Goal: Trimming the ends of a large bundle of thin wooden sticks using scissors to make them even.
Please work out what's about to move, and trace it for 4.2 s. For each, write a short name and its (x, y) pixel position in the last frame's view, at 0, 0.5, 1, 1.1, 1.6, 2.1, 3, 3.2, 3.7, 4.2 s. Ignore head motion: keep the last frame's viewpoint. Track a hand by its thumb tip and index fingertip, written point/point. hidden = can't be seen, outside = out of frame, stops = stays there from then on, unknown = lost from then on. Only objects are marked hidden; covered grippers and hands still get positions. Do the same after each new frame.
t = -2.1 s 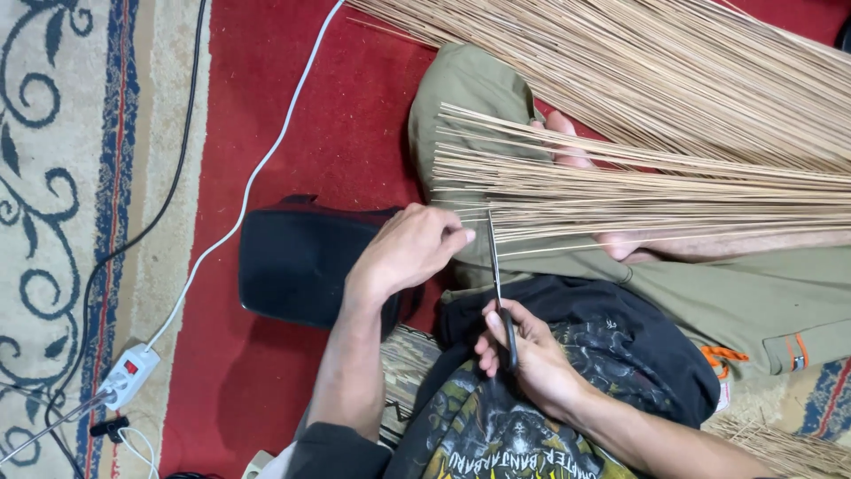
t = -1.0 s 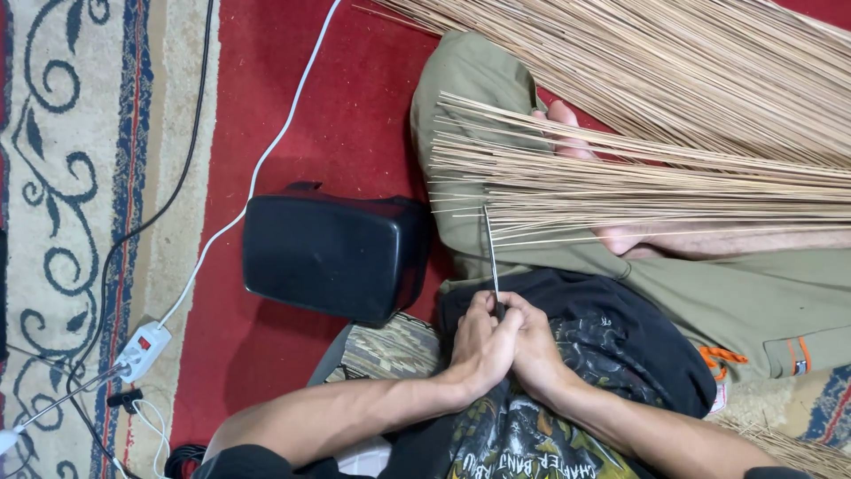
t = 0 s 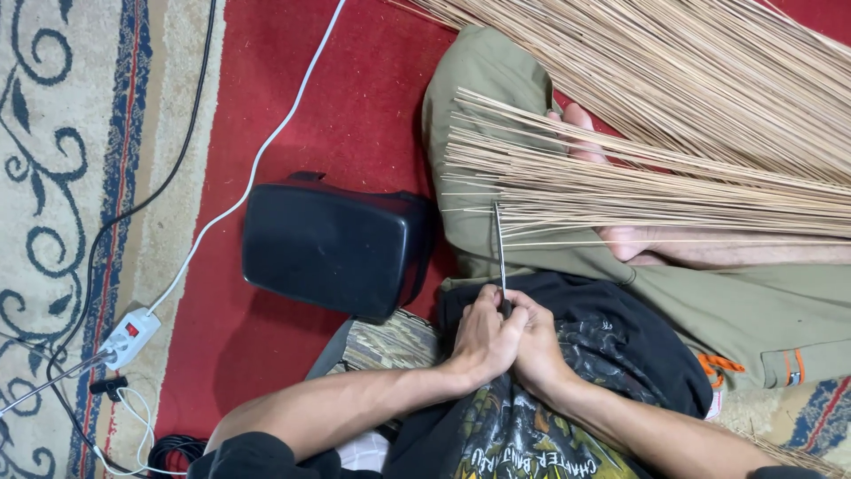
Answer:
black-handled scissors: (504, 285) (504, 293) (506, 293) (506, 292) (508, 286) (508, 286) (504, 286) (501, 292) (524, 298) (646, 238)
bundle of thin wooden sticks: (645, 186) (644, 198) (646, 199) (648, 202) (653, 203) (650, 205) (648, 201) (658, 207) stops
left hand: (518, 311)/(503, 297) (484, 232)/(488, 204) (485, 235)/(491, 217) (482, 240)/(492, 223) (484, 239)/(495, 232) (484, 243)/(497, 233) (484, 234)/(492, 226) (488, 233)/(491, 228) (493, 248)/(493, 242) (604, 255)/(610, 250)
right hand: (492, 324)/(487, 306) (482, 320)/(492, 315) (485, 317)/(492, 313) (486, 313)/(492, 310) (486, 309)/(493, 309) (490, 309)/(498, 310) (485, 308)/(485, 310) (482, 313)/(482, 314) (503, 342)/(508, 322) (595, 266)/(614, 238)

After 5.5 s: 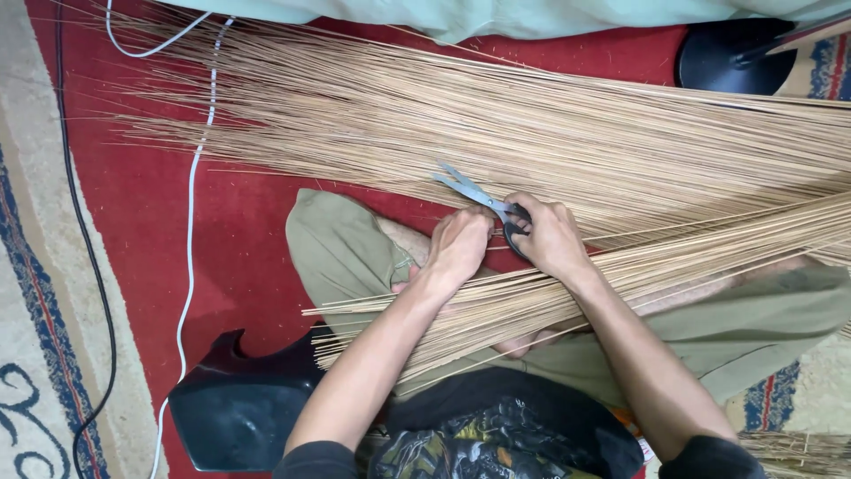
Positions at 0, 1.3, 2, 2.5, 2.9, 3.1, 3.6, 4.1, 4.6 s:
black-handled scissors: (492, 206) (496, 200) (435, 236) (412, 317) (393, 366) (392, 372) (397, 373) (394, 365) (388, 359)
bundle of thin wooden sticks: (598, 279) (598, 279) (523, 305) (505, 297) (492, 297) (494, 291) (495, 291) stops
left hand: (488, 231)/(490, 241) (481, 233)/(480, 225) (319, 273)/(327, 259) (328, 288)/(324, 267) (325, 293)/(323, 267) (335, 295)/(329, 279) (337, 287)/(337, 279) stops
right hand: (517, 238)/(506, 207) (504, 237)/(501, 204) (430, 282)/(434, 238) (400, 358)/(400, 328) (386, 390)/(381, 382) (386, 392)/(381, 390) (387, 398)/(386, 390) (385, 384)/(384, 381) (381, 377)/(378, 374)

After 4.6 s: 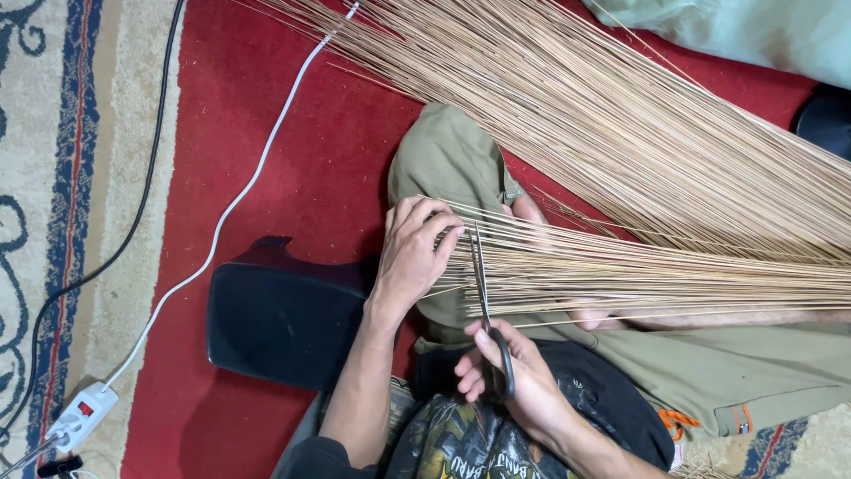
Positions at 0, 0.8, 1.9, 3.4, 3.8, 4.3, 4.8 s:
black-handled scissors: (485, 317) (479, 320) (473, 317) (475, 317) (477, 312) (481, 286) (482, 286)
bundle of thin wooden sticks: (632, 275) (629, 275) (626, 274) (618, 271) (620, 272) (616, 274) (612, 276)
left hand: (459, 231)/(459, 224) (463, 232)/(460, 226) (462, 233)/(460, 227) (475, 229)/(473, 223) (474, 239)/(475, 232) (480, 244)/(478, 244) (481, 244)/(483, 247)
right hand: (481, 333)/(464, 329) (471, 336)/(457, 329) (463, 336)/(452, 328) (460, 344)/(453, 327) (463, 337)/(455, 319) (472, 306)/(459, 300) (460, 315)/(458, 306)

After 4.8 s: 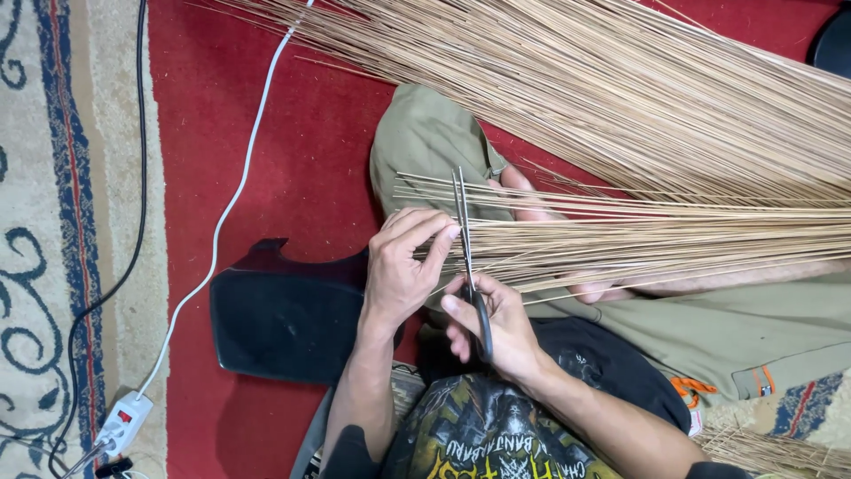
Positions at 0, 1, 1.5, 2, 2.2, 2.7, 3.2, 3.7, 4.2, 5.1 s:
black-handled scissors: (469, 269) (552, 270) (636, 210) (616, 158) (601, 159) (585, 167) (621, 155) (573, 173) (509, 240) (485, 272)
bundle of thin wooden sticks: (625, 246) (642, 245) (642, 245) (642, 245) (642, 245) (642, 245) (642, 245) (641, 248) (640, 237) (639, 239)
left hand: (454, 226)/(457, 229) (484, 243)/(481, 233) (584, 232)/(586, 230) (589, 197)/(590, 197) (582, 192)/(581, 196) (565, 196)/(566, 200) (565, 195)/(567, 182) (455, 215)/(451, 187) (439, 212)/(437, 196) (437, 206)/(437, 195)
right hand: (449, 301)/(449, 291) (520, 313)/(522, 275) (587, 238)/(622, 201) (612, 194)/(623, 162) (606, 196)/(609, 166) (591, 199)/(594, 173) (605, 186)/(621, 161) (547, 214)/(573, 176) (482, 284)/(497, 249) (466, 309)/(470, 280)

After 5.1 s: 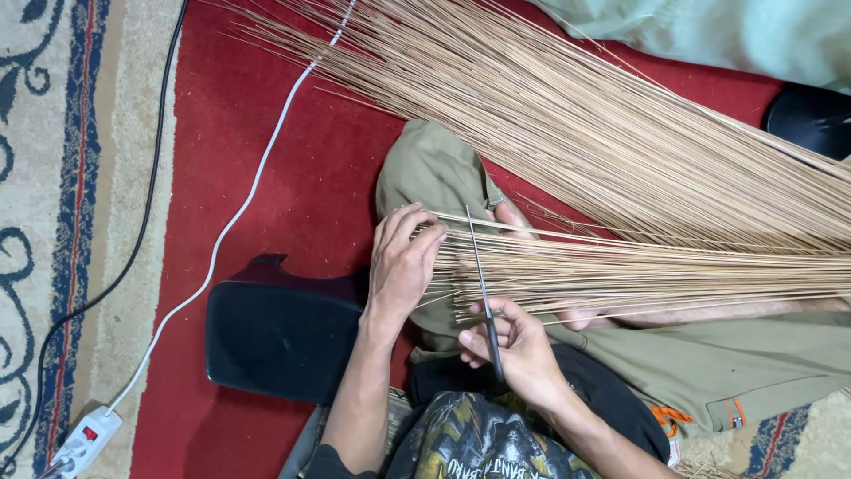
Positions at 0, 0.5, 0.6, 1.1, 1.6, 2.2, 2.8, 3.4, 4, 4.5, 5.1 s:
black-handled scissors: (485, 303) (471, 318) (469, 321) (471, 317) (467, 301) (460, 294) (454, 293) stops
left hand: (443, 237)/(444, 226) (445, 235)/(446, 225) (446, 233)/(447, 224) (444, 232)/(447, 223) (445, 230)/(447, 220) (445, 228)/(446, 220) (445, 229)/(446, 220) (445, 231)/(447, 221) (450, 226)/(449, 221) (452, 235)/(453, 209) (460, 226)/(458, 218)
right hand: (466, 339)/(470, 310) (466, 333)/(450, 333) (465, 340)/(451, 339) (463, 333)/(448, 331) (460, 317)/(445, 317) (447, 308)/(442, 305) (439, 309)/(436, 304) (441, 306)/(438, 302) (445, 302)/(439, 303) (443, 312)/(439, 309) (442, 304)/(440, 302)

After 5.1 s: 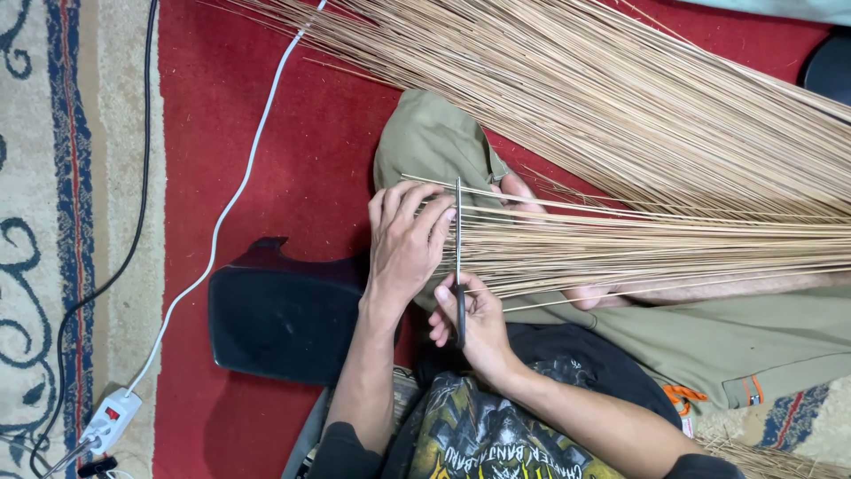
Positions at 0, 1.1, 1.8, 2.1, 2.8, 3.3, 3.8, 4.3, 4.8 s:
black-handled scissors: (459, 271) (458, 276) (461, 272) (459, 273) (462, 275) (465, 260) (448, 296) (539, 227) (572, 214)
left hand: (457, 208)/(455, 200) (455, 215)/(456, 209) (449, 233)/(456, 229) (450, 237)/(456, 235) (450, 234)/(455, 234) (455, 231)/(457, 226) (421, 212)/(420, 200) (483, 227)/(482, 224) (541, 243)/(523, 240)
right hand: (443, 289)/(442, 286) (435, 303)/(443, 295) (439, 295)/(446, 292) (437, 297)/(445, 295) (439, 295)/(446, 295) (442, 283)/(445, 280) (441, 314)/(422, 307) (505, 255)/(521, 224) (531, 244)/(547, 207)

